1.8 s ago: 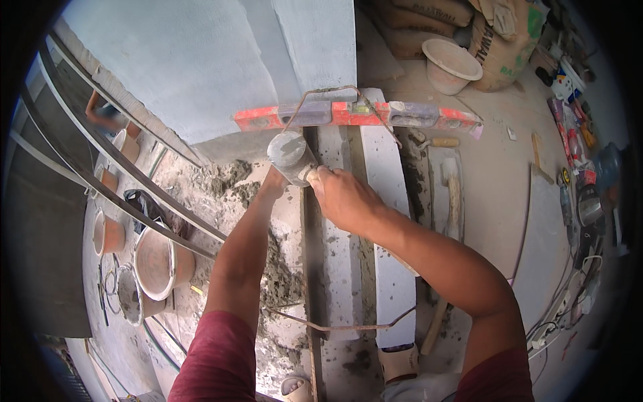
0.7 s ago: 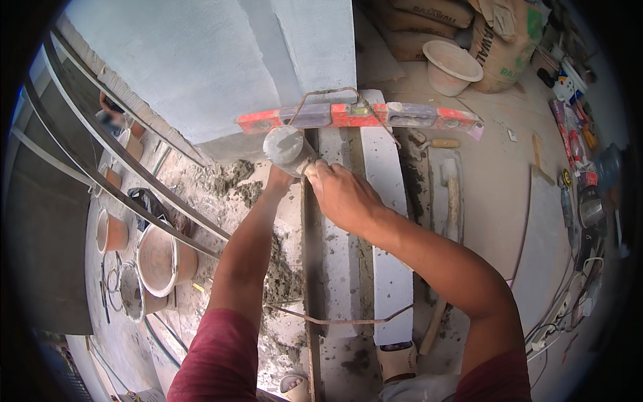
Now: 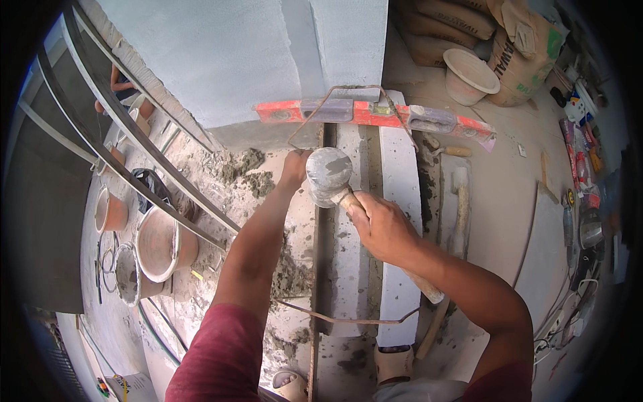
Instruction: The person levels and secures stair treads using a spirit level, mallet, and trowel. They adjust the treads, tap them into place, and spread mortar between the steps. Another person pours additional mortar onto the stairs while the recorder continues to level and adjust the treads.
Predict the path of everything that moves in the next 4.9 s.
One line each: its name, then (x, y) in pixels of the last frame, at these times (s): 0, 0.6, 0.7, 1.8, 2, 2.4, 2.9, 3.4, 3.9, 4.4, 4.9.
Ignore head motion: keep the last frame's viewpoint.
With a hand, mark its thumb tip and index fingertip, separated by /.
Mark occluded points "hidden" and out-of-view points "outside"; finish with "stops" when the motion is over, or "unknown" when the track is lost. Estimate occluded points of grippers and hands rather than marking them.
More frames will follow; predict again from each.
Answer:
rubber mallet with wooden handle: (344, 196) (392, 213) (393, 211) (392, 205) (389, 204) (389, 205) (388, 204) (393, 206) stops
red and purple spirit level: (376, 113) (376, 113) (376, 113) (376, 113) (376, 113) (376, 113) (376, 113) (385, 113) (425, 48) (388, 37) (414, 59)
left hand: (319, 156)/(323, 157) (320, 153)/(323, 161) (319, 153)/(323, 162) (340, 159)/(340, 163) (334, 156)/(336, 166) (337, 158)/(334, 179) (334, 155)/(326, 186) (289, 225)/(271, 220) (291, 233)/(270, 198) (411, 80)/(381, 37) (289, 336)/(286, 268)
right hand: (360, 207)/(364, 204) (388, 224)/(396, 231) (389, 223)/(396, 230) (386, 215)/(395, 220) (383, 214)/(392, 217) (385, 222)/(402, 214) (387, 229)/(406, 220) (430, 128)/(432, 106) (483, 101)/(491, 87) unknown

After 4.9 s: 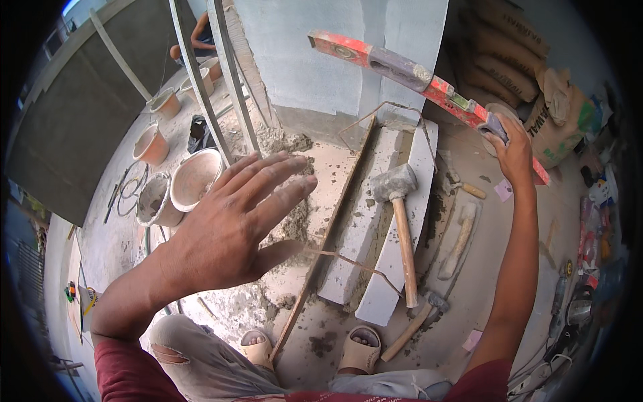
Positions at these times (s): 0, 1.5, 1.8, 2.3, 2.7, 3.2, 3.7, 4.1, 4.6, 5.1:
rubber mallet with wooden handle: (398, 203) (398, 203) (398, 203) (397, 204) (397, 174) (365, 166) (360, 156) (364, 159) (373, 171) (442, 189)
red and purple spirit level: (440, 92) (403, 133) stops
left hand: (291, 249)/(315, 181) (238, 357)/(245, 324) (239, 355)/(243, 322) (249, 357)/(249, 325) (259, 284)/(262, 258) (352, 180)/(343, 191) (349, 181)/(339, 190) stops
right hand: (491, 135)/(496, 113) (457, 160)/(463, 144) (456, 157)/(462, 142) (393, 228)/(410, 224) (398, 200)/(401, 184) (371, 190)/(373, 168) (366, 179)/(367, 156) (370, 184)/(372, 161) (381, 198)/(382, 175) (440, 221)/(450, 202)

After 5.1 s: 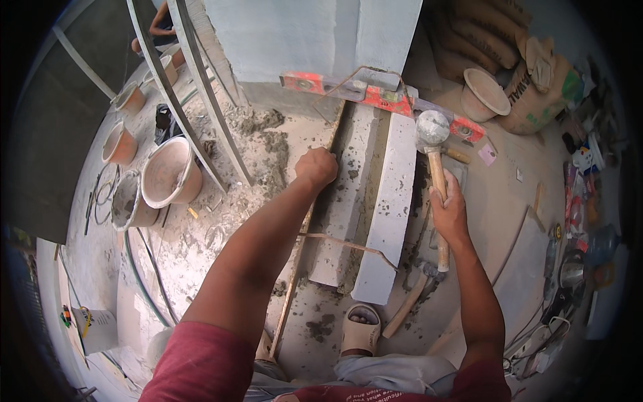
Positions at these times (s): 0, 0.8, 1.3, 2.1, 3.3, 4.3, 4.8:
rubber mallet with wooden handle: (434, 156) (470, 203) (485, 226) (485, 226) (485, 226) (519, 191) (403, 156)
red and purple spirit level: (387, 98) (387, 100) (428, 71) (352, 220) stops
left hand: (337, 154)/(322, 161) (252, 313)/(242, 283) (254, 320)/(247, 291) (268, 333)/(265, 300) (284, 287)/(269, 268) (350, 171)/(322, 167) (281, 240)/(261, 257)
right hand: (433, 190)/(441, 169) (440, 125)/(442, 104) (476, 102)/(484, 91) (424, 245)/(429, 228) (500, 231)/(500, 232) (511, 229)/(509, 229) (429, 192)/(432, 172)

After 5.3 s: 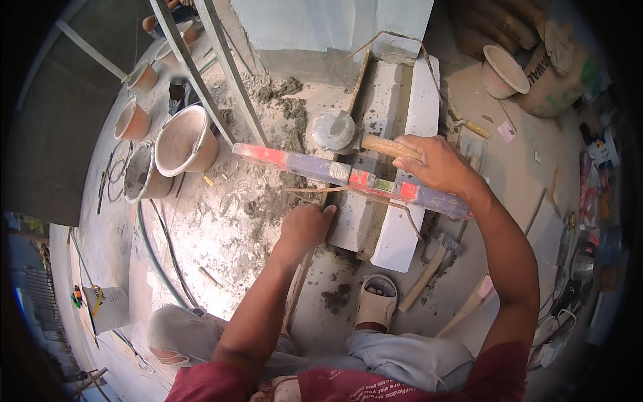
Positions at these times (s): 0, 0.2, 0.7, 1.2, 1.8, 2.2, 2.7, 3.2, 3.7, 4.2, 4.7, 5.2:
rubber mallet with wooden handle: (360, 141) (355, 143) (354, 140) (356, 128) (354, 134) (356, 136) (365, 132) (363, 131) (456, 117) (512, 165) (499, 217) (501, 216)
right hand: (399, 164)/(400, 143) (394, 166)/(396, 145) (391, 164)/(395, 145) (389, 153)/(394, 138) (388, 159)/(391, 137) (389, 160)/(392, 140) (398, 155)/(401, 134) (398, 156)/(401, 136) (470, 151)/(475, 137) (512, 193)/(519, 189) (492, 243)/(502, 238) (435, 201)/(439, 171)

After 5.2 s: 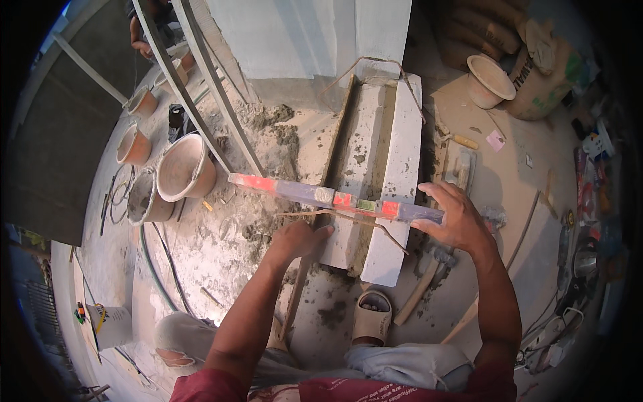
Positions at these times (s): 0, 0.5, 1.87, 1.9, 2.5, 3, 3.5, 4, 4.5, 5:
red and purple spirit level: (359, 203) (398, 117) (394, 108) (393, 108) (393, 104) (517, 149) (480, 188) (491, 185) stops
left hand: (331, 229)/(305, 244) (336, 229)/(311, 242) (335, 232)/(307, 249) (335, 232)/(306, 249) (337, 227)/(311, 244) (298, 238)/(283, 237) (246, 192)/(229, 189) (189, 307)/(180, 291) outside outside
right hand: (422, 216)/(425, 188) (439, 136)/(440, 118) (439, 127)/(444, 109) (440, 127)/(444, 109) (441, 124)/(443, 109) (515, 204)/(518, 203) (472, 217)/(482, 222) (461, 289)/(468, 282) (360, 330)/(370, 328) (356, 321)/(367, 315)

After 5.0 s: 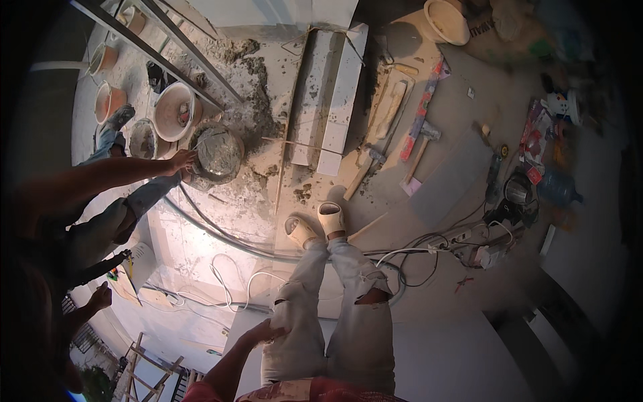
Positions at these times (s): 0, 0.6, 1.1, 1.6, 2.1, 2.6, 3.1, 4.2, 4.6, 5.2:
left hand: (287, 333)/(280, 326) (322, 323)/(312, 322) (373, 325)/(374, 312) (390, 308)/(396, 306) (416, 265)/(393, 257) (418, 118)/(388, 110) (444, 279)/(413, 282) (447, 268)/(440, 279) stops
right hand: (318, 198)/(326, 194) (397, 195)/(405, 189) (426, 234)/(432, 228) (493, 286)/(499, 277) (489, 277)/(501, 259) (501, 259)/(506, 244) (499, 255)/(503, 243) (495, 237)/(503, 224) (493, 233)/(504, 220) (492, 235)/(506, 219)

